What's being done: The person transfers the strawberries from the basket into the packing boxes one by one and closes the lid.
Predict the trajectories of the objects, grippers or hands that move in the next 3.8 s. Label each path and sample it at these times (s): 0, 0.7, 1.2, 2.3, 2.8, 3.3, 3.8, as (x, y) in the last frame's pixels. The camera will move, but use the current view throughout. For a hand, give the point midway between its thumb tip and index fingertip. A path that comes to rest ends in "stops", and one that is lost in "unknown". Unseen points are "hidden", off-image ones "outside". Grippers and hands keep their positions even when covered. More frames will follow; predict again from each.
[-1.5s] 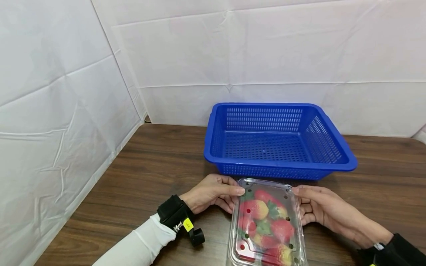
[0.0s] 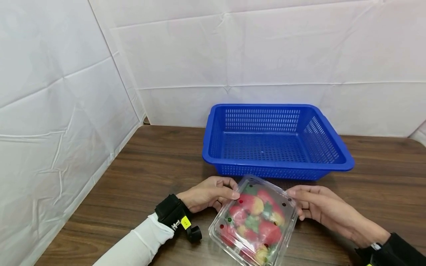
clear plastic box of strawberries: (255, 222) (261, 223) (263, 221) (267, 220) (266, 216) (268, 214) (268, 211)
left hand: (237, 192) (242, 196) (234, 199) (230, 194) (226, 187) (226, 199) (227, 217)
right hand: (288, 192) (288, 193) (290, 192) (293, 191) (296, 191) (296, 189) (298, 188)

